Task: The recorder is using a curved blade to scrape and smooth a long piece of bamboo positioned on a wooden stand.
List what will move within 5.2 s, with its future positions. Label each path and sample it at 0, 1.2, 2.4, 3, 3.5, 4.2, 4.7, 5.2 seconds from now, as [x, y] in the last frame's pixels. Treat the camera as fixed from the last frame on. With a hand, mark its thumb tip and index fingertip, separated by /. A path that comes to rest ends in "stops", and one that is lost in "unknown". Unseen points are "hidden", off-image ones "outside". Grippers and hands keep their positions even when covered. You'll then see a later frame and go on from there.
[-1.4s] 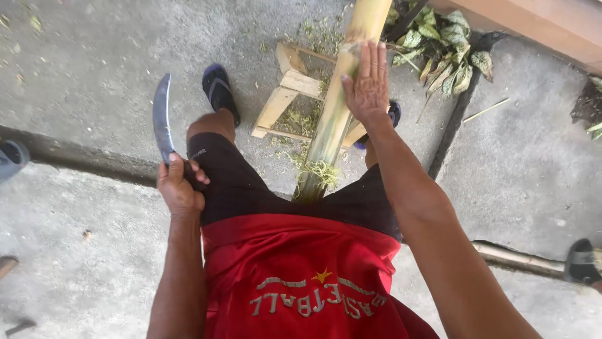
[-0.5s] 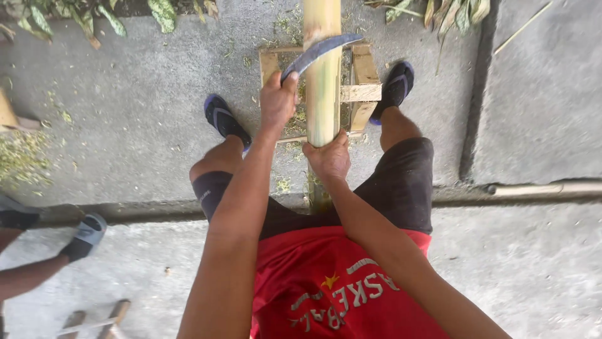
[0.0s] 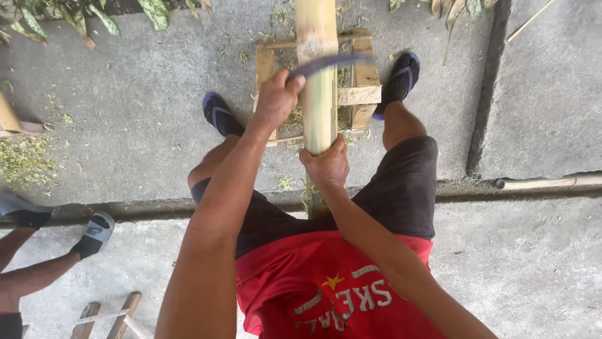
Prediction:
curved steel knife: [318, 64] [306, 37] [311, 40] [315, 37] [318, 59] [207, 175] [203, 181] [207, 177]
long thick bamboo pole: [320, 94] [320, 91] [316, 90] [316, 87] [318, 90] [318, 118] [318, 131] [318, 131]
left hand: [298, 68]/[294, 77] [290, 55]/[290, 67] [291, 50]/[292, 59] [293, 50]/[295, 60] [296, 69]/[298, 75] [216, 197]/[223, 201] [212, 202]/[219, 203] [216, 197]/[221, 197]
right hand: [302, 151]/[343, 130] [303, 150]/[345, 130] [302, 151]/[344, 132] [302, 147]/[345, 129] [304, 147]/[346, 128] [299, 155]/[346, 131] [322, 203]/[322, 174] [331, 184]/[330, 181]

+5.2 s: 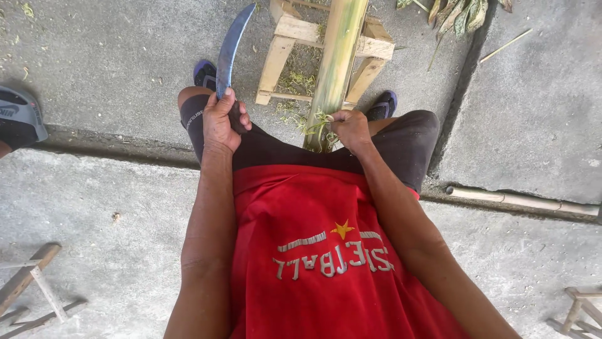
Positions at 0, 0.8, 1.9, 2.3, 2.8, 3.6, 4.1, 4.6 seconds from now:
curved steel knife: [226, 64] [227, 53] [309, 126] [304, 120] [352, 121] [229, 65] [193, 81] [190, 78]
clump of curly green bamboo shavings: [322, 127] [329, 122] [315, 122] [317, 116] [316, 109] [388, 69] hidden hidden
left hand: [229, 88]/[230, 96] [231, 79]/[232, 88] [305, 131]/[295, 132] [290, 120]/[278, 127] [322, 134]/[321, 146] [228, 99]/[229, 103] [198, 108]/[201, 117] [193, 101]/[197, 110]
right hand: [329, 126]/[328, 123] [336, 121]/[338, 120] [322, 110]/[320, 106] [321, 112]/[320, 109] [324, 107]/[320, 106] [381, 76]/[398, 65] [326, 59]/[345, 28] [306, 126]/[296, 117]

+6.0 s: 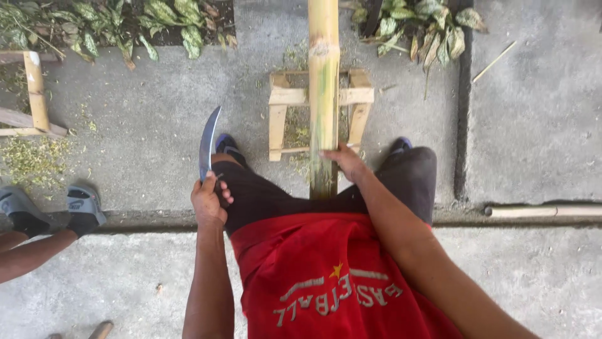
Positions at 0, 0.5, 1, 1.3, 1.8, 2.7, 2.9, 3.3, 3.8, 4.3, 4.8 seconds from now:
curved steel knife: [207, 151] [212, 140] [218, 130] [225, 139] [221, 142] [227, 144] [231, 145] [232, 147] [264, 144] [305, 98] [305, 68]
left hand: [211, 171]/[214, 177] [214, 158]/[217, 167] [219, 147]/[221, 155] [226, 156]/[228, 163] [222, 162]/[223, 165] [229, 162]/[231, 168] [234, 164]/[236, 169] [235, 168]/[238, 172] [255, 162]/[256, 170] [294, 108]/[292, 119] [291, 78]/[286, 87]
right hand: [319, 155]/[338, 143] [322, 151]/[322, 140] [309, 149]/[330, 135] [316, 143]/[328, 142] [420, 127]/[417, 119] [412, 221]/[400, 221] [415, 219]/[411, 219] [419, 229]/[418, 225] [446, 180]/[442, 175] [339, 87]/[338, 80] [338, 61]/[332, 61]

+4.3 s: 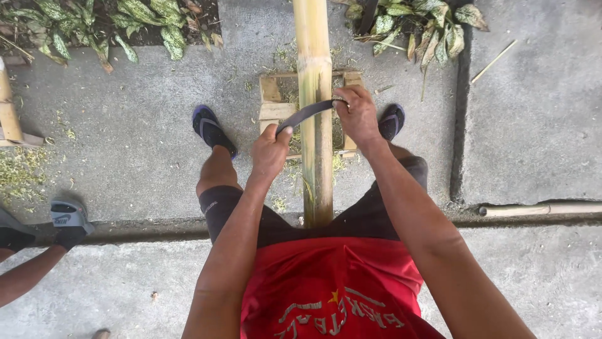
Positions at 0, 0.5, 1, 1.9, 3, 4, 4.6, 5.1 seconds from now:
curved steel knife: [301, 115] [300, 80] [295, 75] [313, 75] [319, 83] [317, 141] [318, 175] [316, 158]
left hand: [290, 127]/[288, 137] [285, 93]/[281, 102] [279, 89]/[274, 96] [303, 82]/[293, 89] [314, 88]/[305, 94] [311, 148]/[303, 154] [313, 182]/[302, 186] [310, 166]/[301, 173]
right hand: [338, 100]/[337, 92] [336, 69]/[330, 69] [332, 64]/[331, 67] [344, 72]/[345, 67] [342, 76]/[345, 66] [341, 135]/[344, 126] [343, 170]/[345, 161] [338, 154]/[344, 156]

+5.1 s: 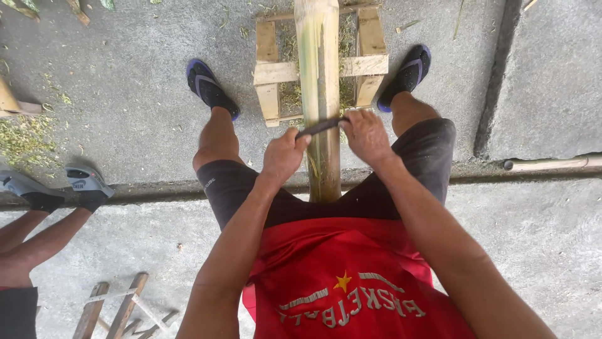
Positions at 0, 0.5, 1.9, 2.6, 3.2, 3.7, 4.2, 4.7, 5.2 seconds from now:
curved steel knife: [316, 128] [322, 21] [324, 33] [317, 84] [310, 141] [307, 41] [309, 47] [310, 107] [302, 75]
left hand: [310, 138]/[299, 144] [312, 31]/[302, 40] [316, 42]/[305, 49] [313, 95]/[305, 99] [302, 154]/[292, 158] [292, 60]/[292, 61] [298, 64]/[291, 68] [300, 120]/[294, 122] [290, 91]/[285, 100]
right hand: [341, 123]/[349, 124] [349, 14]/[356, 7] [350, 27]/[358, 21] [345, 80]/[353, 84] [340, 140]/[347, 135] [341, 16]/[341, 19] [341, 28]/[345, 28] [351, 91]/[350, 100] [340, 54]/[339, 55]

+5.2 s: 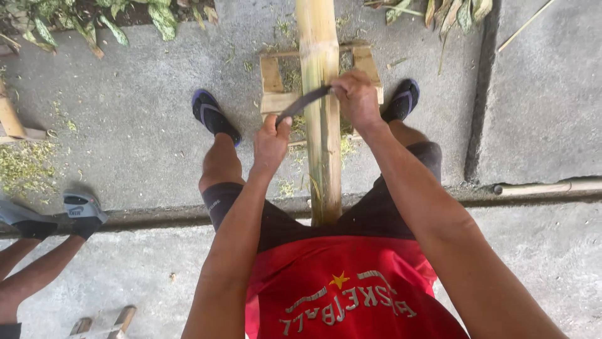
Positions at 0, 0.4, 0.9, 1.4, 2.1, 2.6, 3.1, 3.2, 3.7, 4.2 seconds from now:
curved steel knife: [299, 104] [292, 80] [290, 68] [293, 84] [299, 60] [300, 86] [306, 126] [307, 135] [305, 175] [295, 109]
left hand: [288, 118]/[283, 127] [280, 99]/[275, 99] [279, 85]/[275, 88] [281, 100]/[277, 103] [291, 77]/[283, 83] [289, 103]/[282, 105] [295, 142]/[286, 145] [297, 150]/[288, 153] [294, 186]/[285, 189] [284, 122]/[276, 126]
right hand: [333, 84]/[332, 86] [330, 61]/[328, 64] [325, 47]/[322, 50] [329, 62]/[325, 66] [338, 44]/[334, 48] [334, 68]/[334, 68] [337, 114]/[337, 112] [338, 123]/[338, 122] [339, 168]/[339, 168] [333, 92]/[330, 95]

